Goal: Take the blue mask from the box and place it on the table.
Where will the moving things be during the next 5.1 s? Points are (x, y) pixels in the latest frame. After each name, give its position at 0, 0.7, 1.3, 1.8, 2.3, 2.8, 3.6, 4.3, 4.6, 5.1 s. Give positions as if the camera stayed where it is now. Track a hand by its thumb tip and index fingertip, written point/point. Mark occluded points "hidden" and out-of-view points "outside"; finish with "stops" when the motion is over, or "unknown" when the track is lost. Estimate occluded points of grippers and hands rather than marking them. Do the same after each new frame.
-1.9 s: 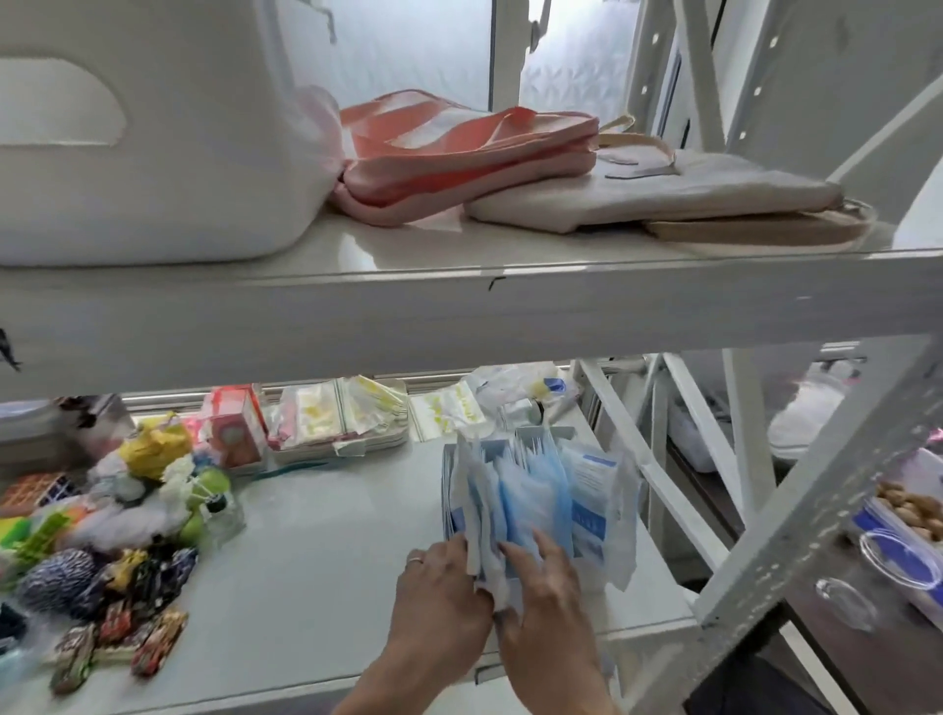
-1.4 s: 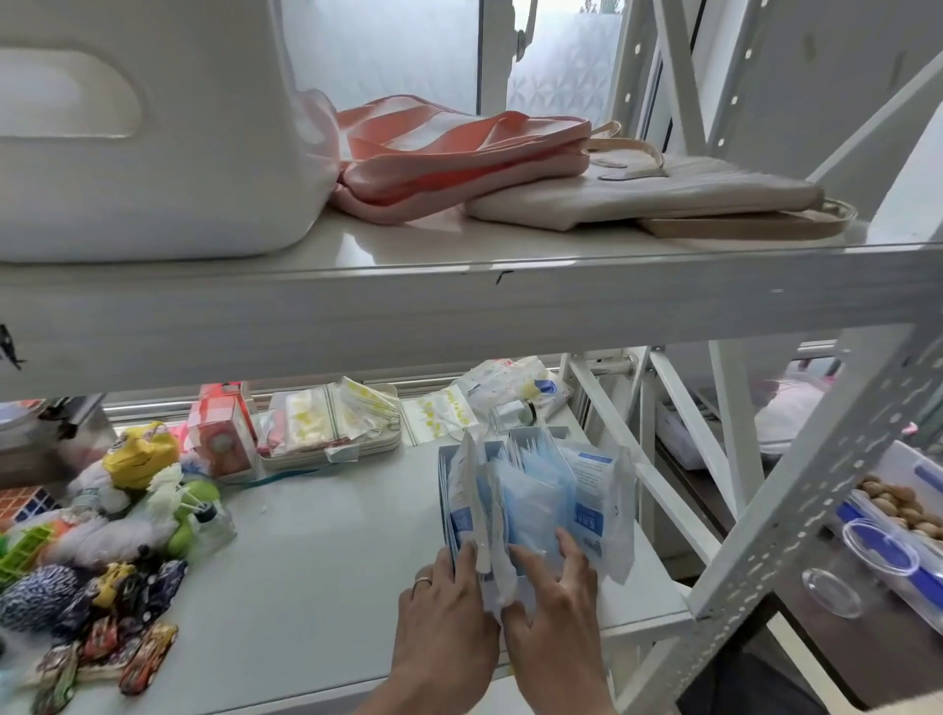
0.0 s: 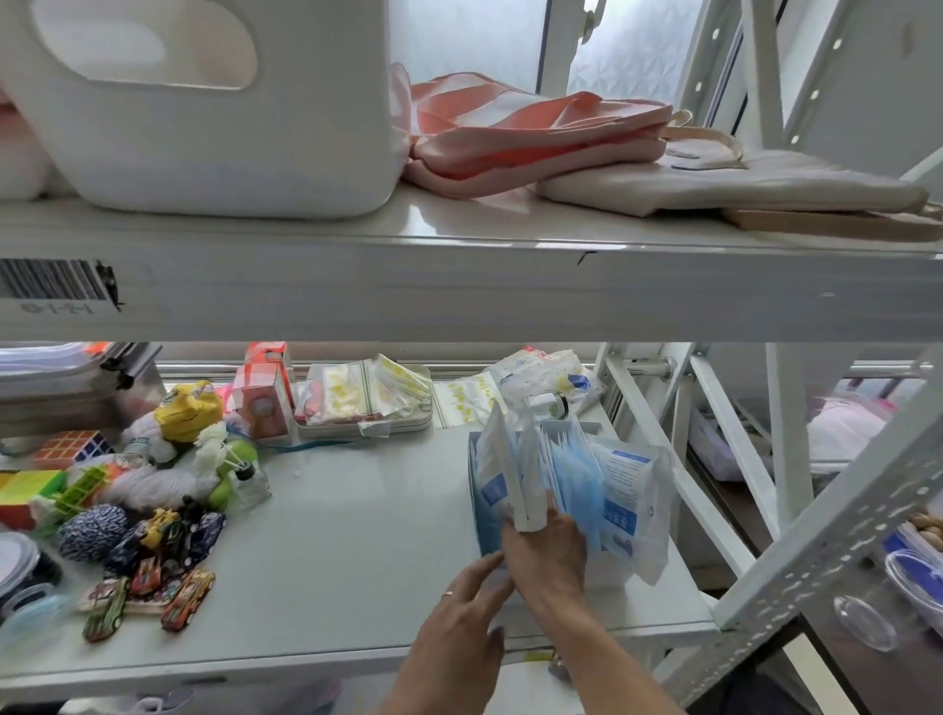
bundle of packaged blue masks: (508, 469) (501, 413) (322, 511) stops
small stack of blue masks: hidden hidden (531, 498) (531, 498) (531, 498) (531, 498) (511, 483) (402, 481) stops
light blue cardboard box: (486, 516) (486, 516) (486, 516) (486, 516) (523, 510) stops
left hand: (501, 621)/(527, 553) (378, 492)/(363, 458) (305, 550)/(253, 541) (470, 538)/(472, 517) (483, 529)/(481, 512) (472, 526)/(480, 508) (495, 531)/(473, 516) (401, 474)/(380, 448) (584, 521)/(582, 498) (575, 515)/(580, 506)
right hand: (507, 505)/(518, 499) (481, 442)/(517, 397) (385, 562)/(391, 551) (542, 553)/(541, 533) (558, 557)/(554, 541) (575, 536)/(567, 511) (522, 548)/(509, 534) (691, 587)/(714, 554) (597, 541)/(623, 500) (613, 567)/(624, 517)

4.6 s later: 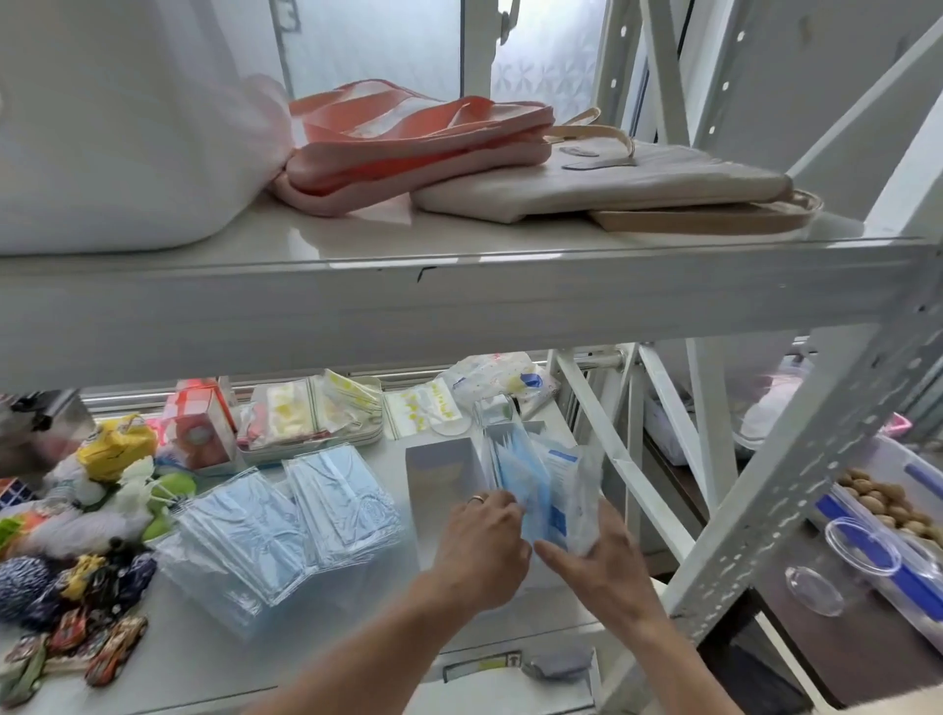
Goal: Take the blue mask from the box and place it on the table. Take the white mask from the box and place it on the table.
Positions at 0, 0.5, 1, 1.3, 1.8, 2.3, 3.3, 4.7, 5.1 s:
bundle of blue and white masks: (542, 479) (546, 484) (547, 483) (538, 471) (473, 405) (310, 492) (324, 477) stops
white cardboard box: (542, 560) (542, 560) (542, 560) (542, 560) (542, 560) (542, 560) (530, 508) (530, 525) (534, 503)
stack of white masks: hidden hidden hidden hidden hidden hidden (531, 504) (538, 454) (297, 501)
left hand: (521, 526)/(522, 502) (514, 519)/(521, 510) (510, 556)/(536, 541) (517, 555)/(553, 508) (468, 529)/(474, 445) (267, 521)/(285, 521) (497, 521)/(496, 520) (517, 490)/(532, 483) (283, 502)/(275, 490)
right hand: (531, 545)/(558, 500) (552, 569)/(565, 516) (529, 527)/(558, 502) (553, 522)/(564, 512) (481, 456)/(495, 459) (378, 549)/(372, 491) (587, 527)/(587, 525) (578, 524)/(577, 527) (559, 495)/(568, 476)

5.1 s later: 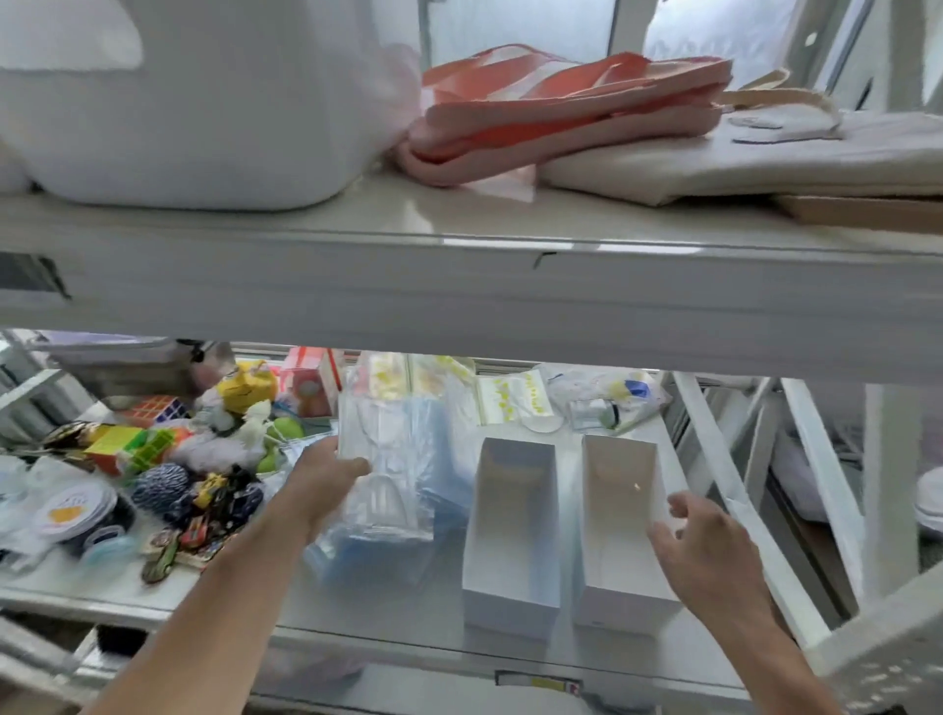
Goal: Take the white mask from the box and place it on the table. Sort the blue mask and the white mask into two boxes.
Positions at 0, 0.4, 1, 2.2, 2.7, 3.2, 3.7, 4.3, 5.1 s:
white cardboard box: (625, 531) (625, 531) (625, 531) (625, 531) (625, 531) (625, 531) (627, 542) (616, 538) (579, 515)
stack of white masks: (383, 469) (368, 478) (288, 506) (340, 530) (381, 552) (442, 524) (640, 502) (599, 503) (569, 505)
stack of wrapped blue masks: hidden hidden hidden hidden hidden hidden (453, 455) (453, 455) (423, 422)
left hand: (370, 467)/(366, 453) (350, 490)/(342, 450) (294, 488)/(315, 477) (355, 539)/(353, 508) (361, 580)/(371, 537) (438, 532)/(441, 503) (576, 602)/(596, 594) (588, 574)/(605, 565) (411, 435)/(413, 421)
right hand: (655, 528)/(670, 509) (399, 463)/(425, 450) (326, 450)/(341, 486) (352, 577)/(344, 541) (390, 602)/(384, 564) (462, 538)/(475, 536) (648, 490)/(657, 479) (583, 472)/(605, 495) (539, 447)/(553, 420)

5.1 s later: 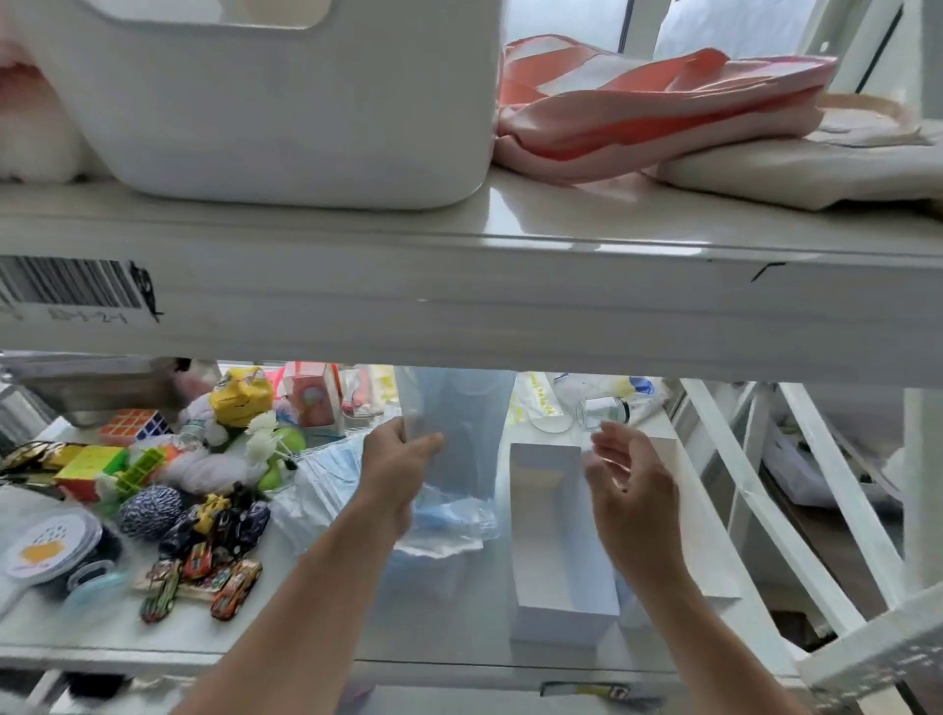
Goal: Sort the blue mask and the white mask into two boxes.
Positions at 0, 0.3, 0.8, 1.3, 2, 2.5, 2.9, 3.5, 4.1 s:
stack of wrapped blue masks: (457, 431) (460, 518) (641, 514) (643, 527) (665, 526) (665, 532) (579, 535) (587, 519) (692, 485)
clear pack of bright blue masks: (446, 523) (446, 523) (446, 523) (430, 490) (483, 501) stops
wrapped white mask: hidden hidden hidden hidden (420, 441) (457, 443) (381, 476) (499, 503) (659, 492)
left hand: (444, 444)/(445, 430) (470, 566)/(470, 528) (454, 474)/(399, 458) (425, 491)/(377, 469) (433, 457)/(384, 448) (447, 455)/(436, 447) (379, 503)/(383, 492) (299, 556)/(309, 550) (378, 559)/(380, 553)
right hand: (589, 453)/(599, 425) (472, 533)/(463, 507) (644, 522)/(628, 484) (641, 527)/(621, 493) (659, 539)/(634, 496) (662, 540)/(649, 510) (586, 567)/(551, 519) (575, 530)/(576, 516) (702, 479)/(706, 475)

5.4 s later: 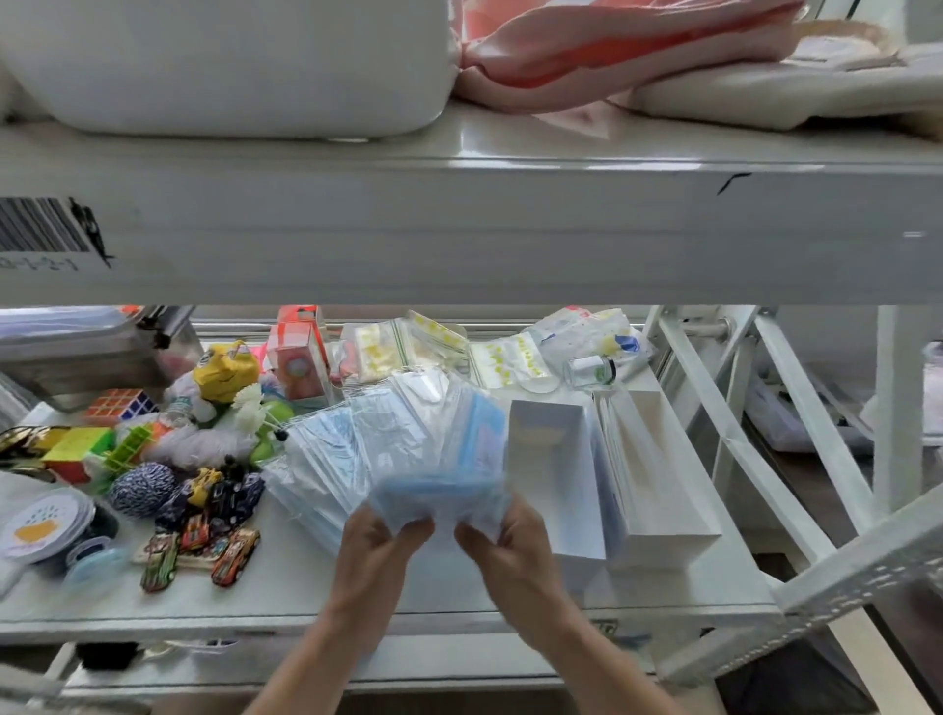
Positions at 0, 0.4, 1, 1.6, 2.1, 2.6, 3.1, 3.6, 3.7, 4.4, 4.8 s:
light blue cardboard box: (554, 489) (554, 489) (561, 496) (577, 488) stops
stack of wrapped blue masks: (439, 504) (426, 475) (544, 474) (520, 466) stops
clear pack of bright blue masks: (474, 439) (474, 439) (474, 439) (474, 439) (466, 456) (471, 473) stops
bunch of wrapped blue masks: (386, 435) (386, 435) (386, 435) (386, 435) (416, 425) (269, 457) (316, 526) (349, 507) (375, 497) (422, 510) (414, 512)
few wrapped white masks: hidden hidden (430, 406) (430, 406) (420, 384) (347, 424) (451, 434) (491, 435) (525, 430) (650, 432) (683, 446)
left hand: (436, 528)/(438, 495) (427, 510)/(433, 497) (533, 524)/(522, 486) (382, 435)/(340, 428) (437, 413)/(399, 406) (330, 451)/(328, 428) (383, 509)/(382, 483) (371, 497)/(370, 477) (372, 493)/(374, 477) (394, 499)/(401, 482) (389, 503)/(395, 485)
right hand: (469, 526)/(460, 491) (469, 519)/(460, 507) (578, 464)/(577, 443) (414, 460)/(476, 414) (466, 467)/(469, 454) (398, 417)/(425, 407) (467, 464)/(448, 464) (503, 483)/(492, 463) (549, 478)/(538, 454) (660, 465)/(675, 444) (700, 444)/(704, 438)

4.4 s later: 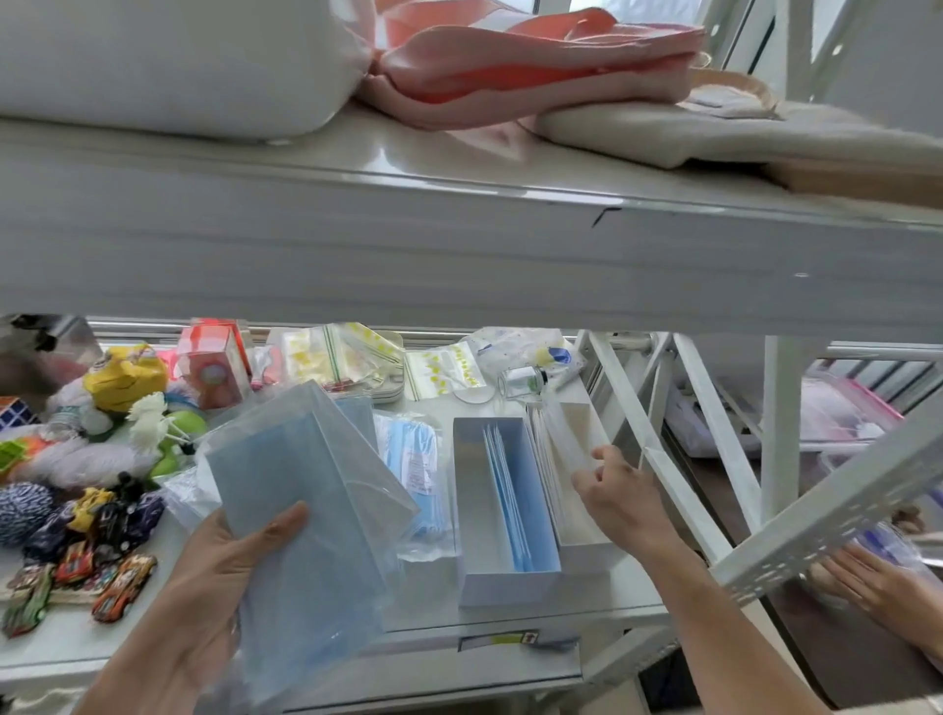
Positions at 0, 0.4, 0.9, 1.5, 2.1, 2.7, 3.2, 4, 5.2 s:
bunch of wrapped blue masks: (306, 538) (298, 540) (288, 544) (287, 545) (218, 565) (85, 575) (77, 559) (156, 549) outside
few wrapped white masks: (572, 442) (600, 456) hidden hidden hidden hidden hidden hidden hidden
wrapped blue mask: hidden hidden hidden (410, 471) (400, 480) (368, 472) (384, 423) (318, 515) (376, 465)
left hand: (305, 519)/(316, 499) (299, 523)/(309, 503) (358, 532)/(351, 499) (328, 489)/(364, 489) (289, 493)/(299, 495) (217, 519)/(227, 507) (201, 507)/(209, 489) (217, 474)/(280, 476) (153, 505)/(167, 484)
right hand: (580, 475)/(596, 454) (616, 454)/(621, 448) (536, 406)/(549, 412) (419, 487)/(400, 478) (396, 497)/(386, 496) (371, 488)/(364, 487) (393, 437)/(386, 439) (328, 525)/(333, 522) (392, 469)/(394, 479)

